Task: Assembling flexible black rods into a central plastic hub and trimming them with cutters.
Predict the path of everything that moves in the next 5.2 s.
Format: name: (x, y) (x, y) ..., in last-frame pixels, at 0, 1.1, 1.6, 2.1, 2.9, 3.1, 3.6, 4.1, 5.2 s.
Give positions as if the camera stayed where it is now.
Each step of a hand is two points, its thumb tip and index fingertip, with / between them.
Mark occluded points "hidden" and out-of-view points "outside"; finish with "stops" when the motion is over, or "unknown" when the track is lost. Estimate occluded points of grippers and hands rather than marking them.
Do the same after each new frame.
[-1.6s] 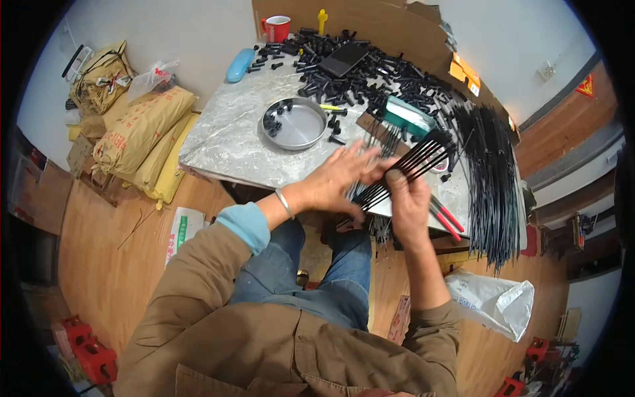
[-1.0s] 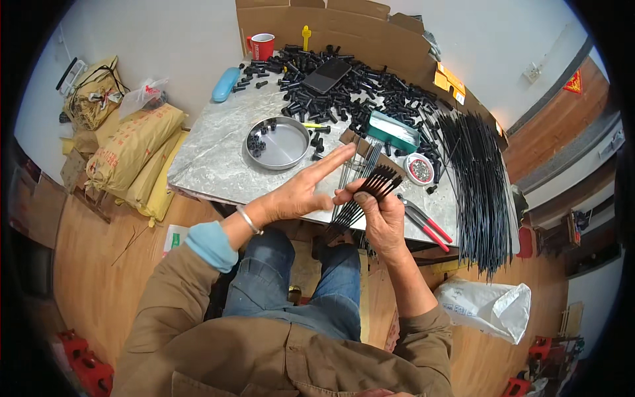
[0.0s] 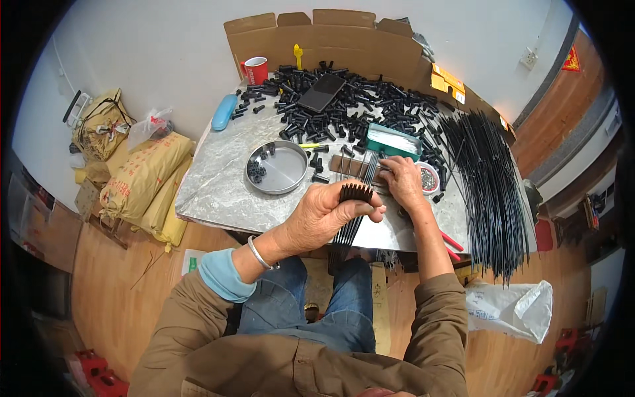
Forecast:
bundle of thin black rods: (351, 218) (347, 222) (348, 223) (346, 229) (352, 230) (352, 230) (347, 233) (351, 236) (364, 219)
thin silver wire: hidden (389, 189) (384, 185) (375, 180) (376, 184) (373, 183) (369, 184) hidden hidden
left hand: (368, 205)/(376, 205) (370, 195)/(383, 193) (372, 195)/(383, 194) (376, 202)/(386, 201) (371, 220)/(381, 195) (368, 224)/(378, 196) (371, 221)/(381, 214) (377, 223)/(385, 216) (360, 259)/(372, 209)
right hand: (385, 171)/(385, 162) (400, 194)/(403, 189) (399, 188)/(397, 181) (390, 189)/(391, 183) (381, 198)/(394, 189) (378, 200)/(392, 195) (381, 193)/(392, 193) (379, 198)/(393, 193) (375, 176)/(381, 176)

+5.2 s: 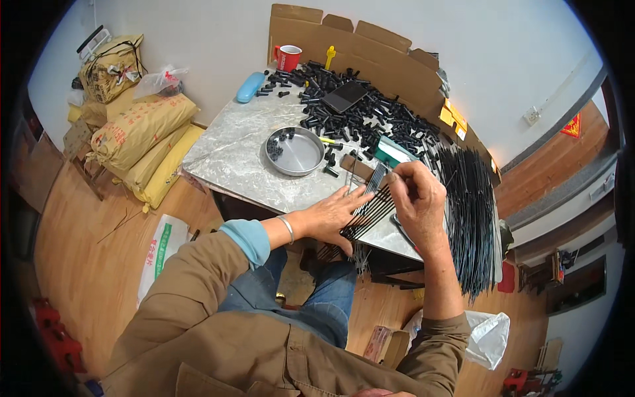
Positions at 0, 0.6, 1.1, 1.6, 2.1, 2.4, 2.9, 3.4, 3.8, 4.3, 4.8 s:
bundle of thin black rods: (368, 212) (367, 213) (370, 224) (361, 230) (344, 232) (354, 226) (347, 223) (342, 217) (343, 219) stops
thin silver wire: hidden hidden hidden (407, 211) (383, 252) (371, 213) hidden hidden hidden hidden hidden
right hand: (394, 176)/(399, 177) (403, 167)/(401, 169) (367, 167)/(371, 165) (400, 156)/(402, 155) (396, 158)/(398, 159) (405, 156)/(408, 156) (391, 178)/(389, 176) stops

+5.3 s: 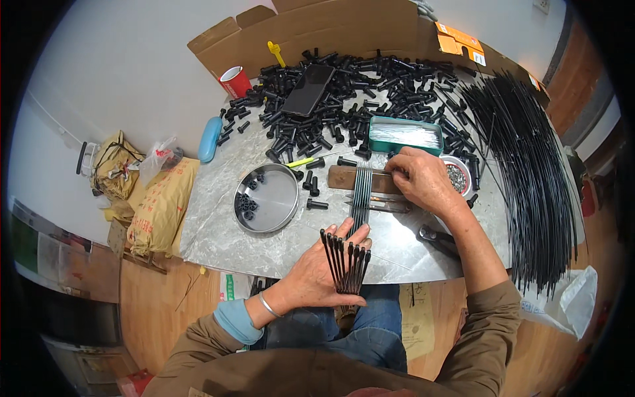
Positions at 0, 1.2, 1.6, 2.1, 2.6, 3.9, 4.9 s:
bundle of thin black rods: hidden (356, 266) (367, 267) (373, 264) (367, 276) stops
thin silver wire: hidden hidden (388, 246) (397, 242) (397, 259) (411, 258) (418, 251)
thin silver wire: (378, 172) (366, 163) (374, 167) hidden hidden hidden hidden
right hand: (400, 172)/(396, 169) (378, 165)/(379, 154) (390, 167)/(394, 164) (402, 132)/(407, 130) (406, 138)/(412, 138) (395, 164)/(394, 161) (387, 162)/(385, 157)

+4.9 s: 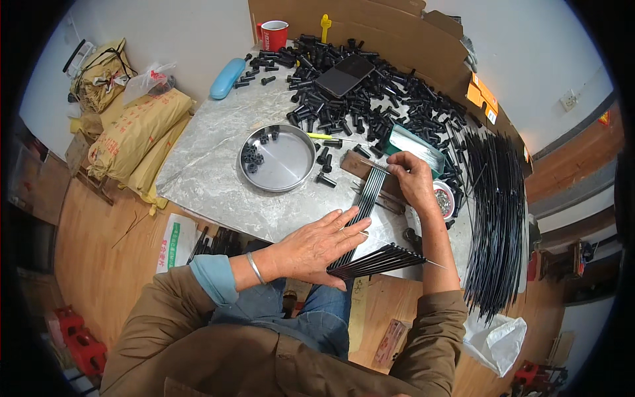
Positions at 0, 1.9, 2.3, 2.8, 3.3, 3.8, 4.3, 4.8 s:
bundle of thin black rods: (357, 263) (321, 329) (286, 325) (364, 232) (301, 285) (319, 323) (303, 333) (308, 322)
thin silver wire: (405, 250) (326, 347) (324, 333) (321, 308) (317, 276) (344, 301) (328, 285) (339, 277)
thin silver wire: (378, 167) hidden hidden hidden (313, 271) (346, 297) (326, 280) (337, 272)
left hand: (340, 285)/(366, 234) (285, 327)/(288, 315) (282, 327)/(276, 331) (344, 263)/(350, 265) (309, 289)/(320, 289) (330, 298)/(343, 310) (325, 297)/(334, 283) (330, 292)/(340, 286)
right hand: (392, 167)/(391, 162) (298, 330)/(299, 331) (289, 341)/(290, 328) (291, 287)/(291, 271) (280, 331)/(282, 322) (393, 294)/(346, 253) (361, 289)/(363, 282) (358, 282)/(350, 284)

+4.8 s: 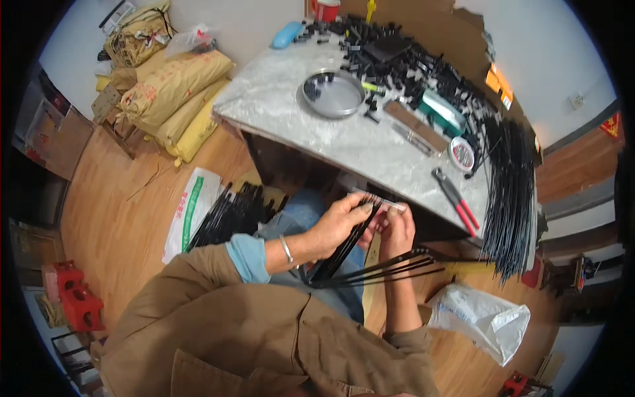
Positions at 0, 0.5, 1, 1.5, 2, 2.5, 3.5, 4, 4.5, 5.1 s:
bundle of thin black rods: (344, 246) (346, 251) (361, 249) (377, 246) (378, 243) (379, 246) (365, 256) (354, 250) (343, 252) (341, 250)
thin silver wire: (378, 200) (388, 217) (384, 224) hidden hidden hidden hidden (384, 217) (383, 214) (378, 209)
thin silver wire: (377, 196) (391, 211) (388, 219) hidden hidden hidden hidden (387, 212) (390, 210) (383, 204)
black plastic hub: hidden hidden hidden hidden hidden hidden hidden (404, 128) (346, 190) (345, 179)
left hand: (371, 209)/(380, 208) (365, 218)/(379, 211) (413, 69)/(414, 70) (426, 64)/(430, 63) (417, 75)/(424, 75) (417, 79)/(418, 76) (399, 98)/(397, 94) (418, 141)/(407, 151) (367, 185)/(370, 191) (367, 181)/(368, 183)
right hand: (394, 209)/(386, 211) (351, 220)/(350, 212) (361, 227)/(353, 221) (364, 231)/(356, 226) (372, 230)/(366, 225) (373, 231)/(367, 225) (380, 225)/(371, 219) (370, 221)/(357, 220) (362, 218)/(355, 212) (359, 216)/(352, 208)

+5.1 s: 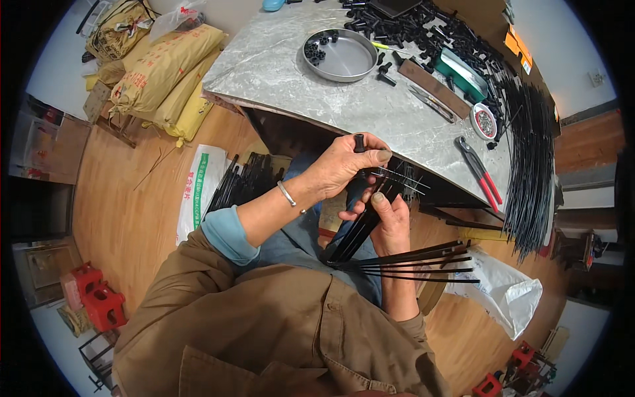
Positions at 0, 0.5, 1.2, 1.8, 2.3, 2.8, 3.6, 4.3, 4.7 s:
thin silver wire: (399, 184) (398, 182) (399, 182) (398, 183) (396, 183) (395, 182) (384, 173) (386, 174) (399, 182)
thin silver wire: (405, 178) (404, 177) (405, 178) (403, 177) (403, 176) (401, 177) (390, 172) (390, 172) (404, 177)
black plastic hub: (360, 151) (359, 150) (356, 148) (358, 148) (362, 143) (349, 161) (347, 171) (344, 168) (365, 135)
left hand: (386, 153)/(386, 154) (386, 153)/(388, 152) (386, 152)/(390, 146) (388, 153)/(388, 148) (389, 155)/(389, 152) (376, 175)/(373, 166) (369, 173)/(374, 167) (368, 177)/(368, 174) (380, 125)/(390, 124)
right hand: (378, 193)/(370, 183) (379, 193)/(370, 183) (381, 192)/(372, 181) (380, 190)/(371, 184) (376, 190)/(370, 187) (373, 188)/(366, 183) (362, 195)/(350, 194) (362, 192)/(367, 176) (376, 190)/(381, 173)

